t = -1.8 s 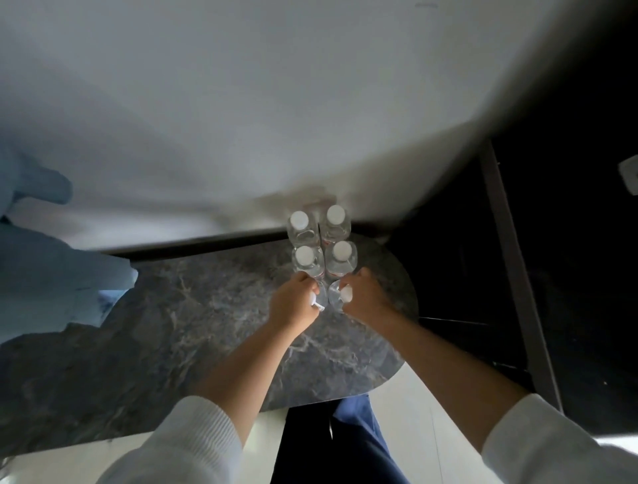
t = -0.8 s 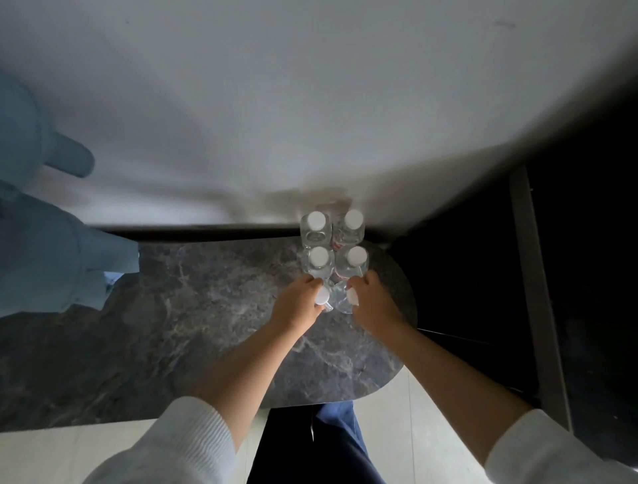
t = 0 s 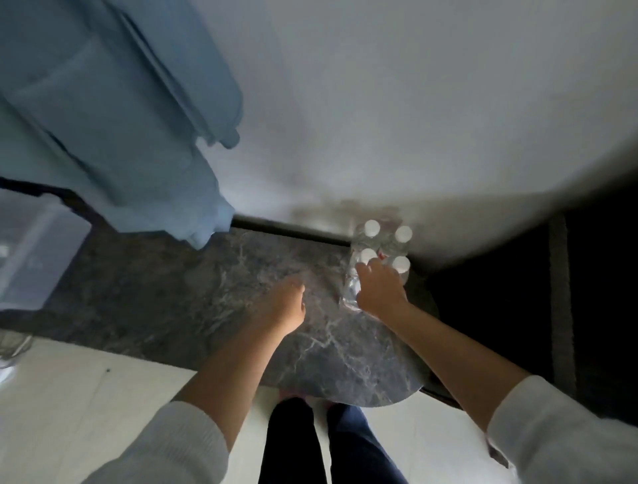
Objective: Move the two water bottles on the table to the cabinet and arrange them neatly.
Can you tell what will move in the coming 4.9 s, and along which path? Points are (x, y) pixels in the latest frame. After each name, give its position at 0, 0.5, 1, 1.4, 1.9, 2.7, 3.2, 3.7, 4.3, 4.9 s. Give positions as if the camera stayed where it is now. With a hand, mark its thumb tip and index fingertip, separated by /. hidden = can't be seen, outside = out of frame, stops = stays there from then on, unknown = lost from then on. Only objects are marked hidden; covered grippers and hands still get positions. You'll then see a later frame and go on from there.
left hand: (302, 296)/(300, 283) (45, 470)/(44, 443) outside unknown
right hand: (360, 289)/(360, 264) (115, 395)/(96, 363) outside outside unknown

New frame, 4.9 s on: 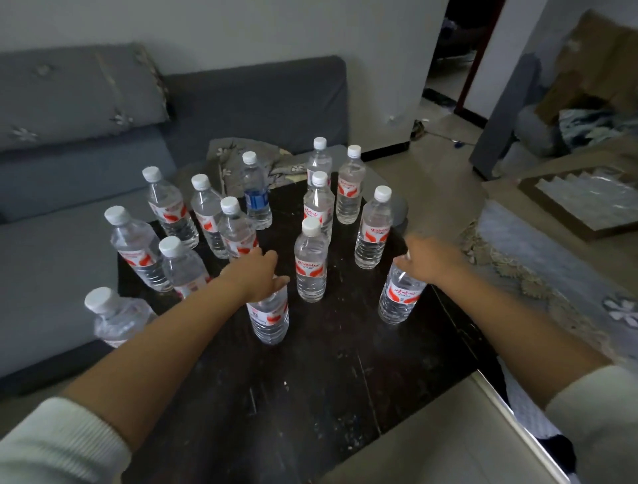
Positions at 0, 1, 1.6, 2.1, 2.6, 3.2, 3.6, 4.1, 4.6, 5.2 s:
clear water bottle with red label: (268, 311) (308, 416) outside hidden hidden hidden hidden hidden hidden hidden
clear water bottle with red label: (402, 291) (429, 448) hidden hidden hidden hidden hidden hidden hidden hidden
left hand: (286, 277)/(273, 261) (341, 393)/(341, 373) unknown
right hand: (394, 255)/(409, 250) (451, 412)/(480, 421) unknown

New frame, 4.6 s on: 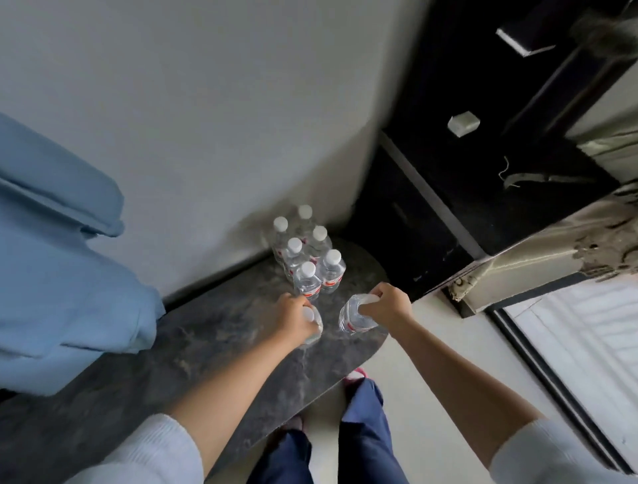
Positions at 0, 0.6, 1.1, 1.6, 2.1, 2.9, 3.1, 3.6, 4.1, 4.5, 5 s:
clear water bottle with red label: (310, 324) (334, 282) (327, 283) (326, 287) (327, 286) (318, 299) hidden hidden hidden hidden hidden
clear water bottle with red label: (358, 313) (348, 285) (342, 283) (341, 285) (343, 283) hidden hidden hidden hidden hidden hidden
left hand: (315, 315)/(308, 306) (330, 295)/(323, 285) (327, 296)/(318, 288) (324, 304)/(322, 290) (327, 296)/(321, 283) (231, 434)/(220, 424) outside unknown
right hand: (361, 308)/(368, 297) (350, 289)/(351, 280) (342, 287)/(341, 277) (340, 289)/(341, 281) (343, 286)/(343, 280) (267, 347)/(265, 341) (199, 477)/(183, 465) outside unknown

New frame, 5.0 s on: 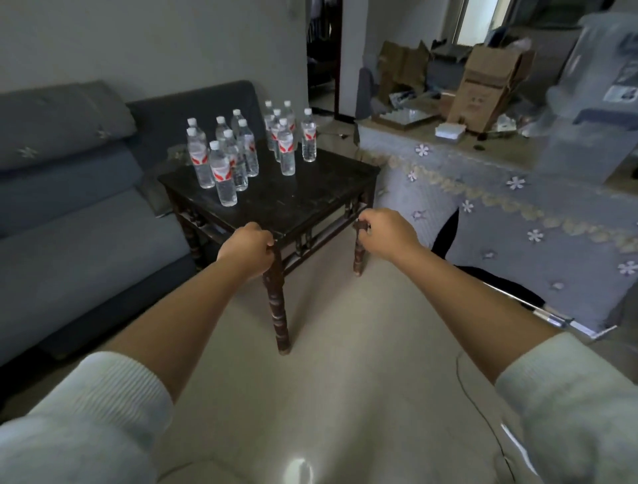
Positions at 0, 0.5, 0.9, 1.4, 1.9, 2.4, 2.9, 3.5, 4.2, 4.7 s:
clear water bottle with red label: (222, 175) (222, 175) (222, 175) (222, 175) (222, 173) (244, 166) (294, 157) (357, 200) (446, 445) outside
clear water bottle with red label: (286, 148) (286, 148) (286, 148) (286, 148) (284, 148) (290, 150) (327, 165) (388, 232) outside outside
left hand: (265, 251)/(269, 243) (249, 179)/(250, 177) (243, 149)/(239, 147) (223, 151)/(215, 139) (224, 151)/(218, 148) (244, 142)/(237, 142) (298, 140)/(294, 139) (369, 191)/(372, 190) (481, 459)/(496, 455) unknown
right hand: (364, 229)/(364, 223) (325, 161)/(325, 152) (310, 130)/(308, 127) (281, 127)/(282, 125) (278, 129)/(279, 126) (285, 134)/(286, 133) (321, 145)/(324, 146) (385, 210)/(395, 209) outside unknown

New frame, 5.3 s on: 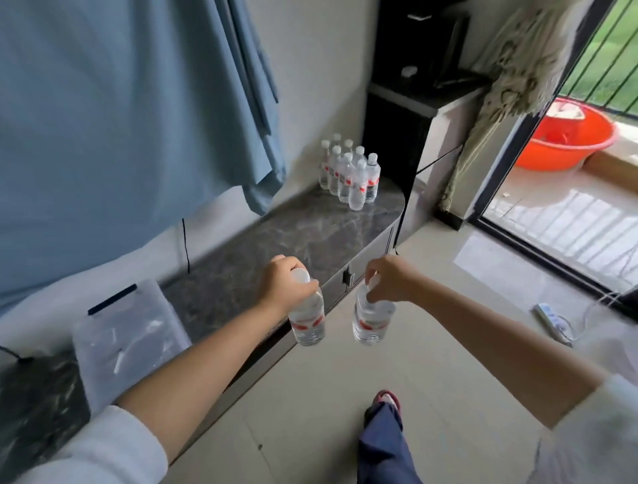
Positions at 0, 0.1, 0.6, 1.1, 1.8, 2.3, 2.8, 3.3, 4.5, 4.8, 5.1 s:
clear water bottle with red label: (306, 312) (326, 281) (376, 175) (379, 159) (379, 161) (375, 164) (373, 166) (377, 169) hidden hidden hidden
clear water bottle with red label: (373, 312) (386, 282) (410, 171) (401, 155) (388, 166) (381, 169) (380, 167) (388, 160) hidden hidden hidden
left hand: (313, 278)/(301, 276) (328, 251)/(318, 248) (378, 163)/(369, 159) (379, 153)/(372, 159) (380, 168)/(373, 171) (376, 173)/(369, 175) (371, 179)/(365, 177) (352, 191)/(347, 197) outside unknown
right hand: (366, 293)/(363, 281) (379, 260)/(375, 251) (413, 163)/(408, 158) (406, 152)/(401, 151) (393, 167)/(384, 169) (384, 171)/(376, 172) (386, 168)/(375, 170) (361, 164)/(352, 169) outside unknown

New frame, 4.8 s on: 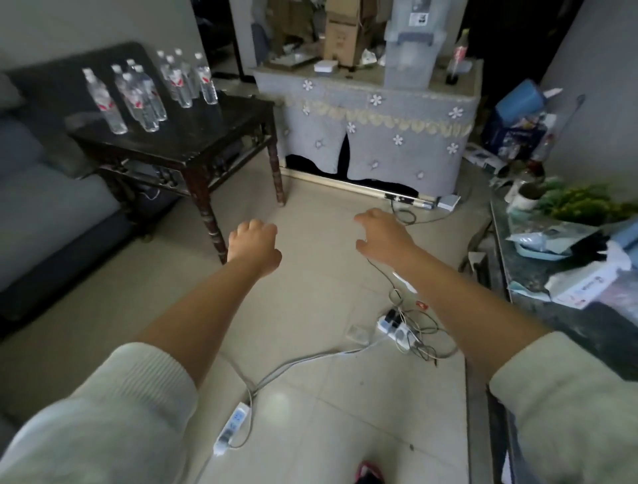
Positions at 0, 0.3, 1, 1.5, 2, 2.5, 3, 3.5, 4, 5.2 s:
clear water bottle with red label: (141, 104) (141, 104) (141, 104) (141, 104) (141, 104) (141, 104) (137, 108) (137, 107) (143, 110) (309, 230)
clear water bottle with red label: (153, 95) (153, 95) (153, 95) (153, 95) (153, 95) (153, 95) (149, 96) (154, 100) (157, 106) (236, 222)
left hand: (271, 249)/(269, 231) (245, 195)/(238, 185) (184, 123)/(179, 117) (184, 97)/(176, 94) (148, 88)/(141, 85) (132, 84)/(126, 77) (129, 81)/(116, 81) (129, 81)/(122, 82) (133, 84)/(123, 89) (292, 196)/(299, 206)
right hand: (360, 242)/(357, 219) (315, 181)/(312, 169) (237, 110)/(232, 101) (226, 83)/(220, 76) (197, 75)/(193, 72) (179, 75)/(176, 73) (139, 70)/(133, 65) (142, 75)/(138, 77) (146, 79)/(142, 81) (236, 184)/(233, 192)

